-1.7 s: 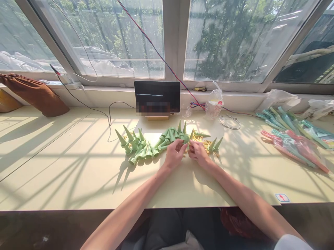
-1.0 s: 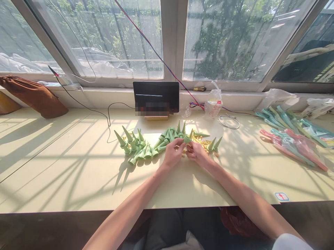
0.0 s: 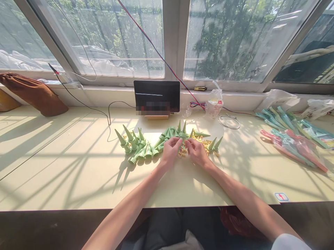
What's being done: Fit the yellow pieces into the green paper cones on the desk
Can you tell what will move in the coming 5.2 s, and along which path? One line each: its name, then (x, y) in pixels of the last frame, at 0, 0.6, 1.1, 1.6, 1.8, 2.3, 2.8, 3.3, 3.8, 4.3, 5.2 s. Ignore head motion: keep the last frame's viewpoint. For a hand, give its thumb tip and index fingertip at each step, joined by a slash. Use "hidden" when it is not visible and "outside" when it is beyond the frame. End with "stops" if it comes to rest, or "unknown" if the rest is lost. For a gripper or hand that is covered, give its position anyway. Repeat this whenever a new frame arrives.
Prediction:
left hand: (183, 139)/(183, 142) (185, 141)/(183, 144) (185, 140)/(183, 143) (183, 139)/(182, 143) (184, 140)/(183, 144) (188, 142)/(185, 144) (187, 141)/(184, 142) (185, 140)/(184, 144) (185, 142)/(184, 142) (185, 141)/(184, 142) (187, 141)/(187, 149)

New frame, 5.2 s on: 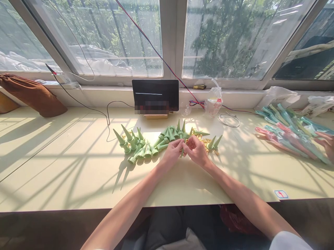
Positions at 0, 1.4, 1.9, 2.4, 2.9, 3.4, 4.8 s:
right hand: (182, 144)/(188, 146) (182, 146)/(189, 146) (184, 144)/(186, 139) (184, 144)/(183, 143) stops

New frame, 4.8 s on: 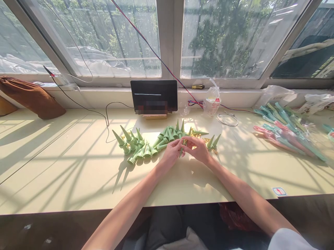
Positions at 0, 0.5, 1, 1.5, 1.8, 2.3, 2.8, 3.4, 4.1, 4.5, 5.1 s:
green paper cone: (182, 147) (178, 143) (180, 139) stops
small yellow piece: hidden hidden hidden hidden hidden hidden hidden (186, 146) (182, 140) stops
left hand: (184, 140)/(187, 145) (181, 137)/(182, 139) (177, 138)/(174, 134) (174, 144)/(174, 141) (174, 140)/(173, 138) (175, 141)/(181, 141) (178, 141)/(181, 142) (177, 141)/(179, 140) (183, 139)/(182, 145) (181, 137)/(182, 145) (183, 139)/(182, 145)
right hand: (183, 145)/(181, 140) (184, 145)/(183, 133) (185, 142)/(183, 142) (185, 143)/(183, 144) (185, 143)/(183, 144) (185, 143)/(182, 143) (184, 144)/(182, 147) (186, 147)/(187, 149) (185, 138)/(185, 142) stops

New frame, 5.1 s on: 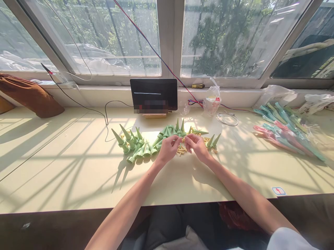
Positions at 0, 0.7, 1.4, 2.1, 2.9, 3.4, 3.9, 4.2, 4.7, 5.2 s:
left hand: (182, 139)/(181, 144) (180, 136)/(179, 142) (176, 142)/(176, 138) (175, 141)/(176, 138) (178, 134)/(174, 133) (179, 136)/(176, 134) (181, 135)/(177, 132) (182, 137)/(177, 133) (184, 139)/(179, 133) (184, 139)/(179, 133)

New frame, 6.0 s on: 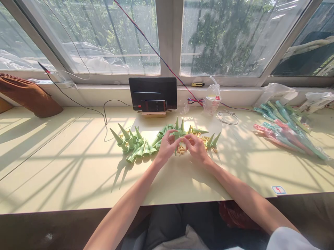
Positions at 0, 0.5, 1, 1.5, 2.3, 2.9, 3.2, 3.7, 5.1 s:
green paper cone: (176, 146) (177, 146) (177, 146) (177, 146) (176, 147) (177, 146) (176, 146) (178, 141) (180, 138)
right hand: (183, 139)/(183, 142) (184, 137)/(186, 145) (185, 137)/(186, 145) (185, 137)/(187, 146) (182, 140)/(184, 141) (185, 137)/(186, 145) (183, 139)/(183, 141) (185, 137)/(187, 145) (186, 136)/(189, 147)

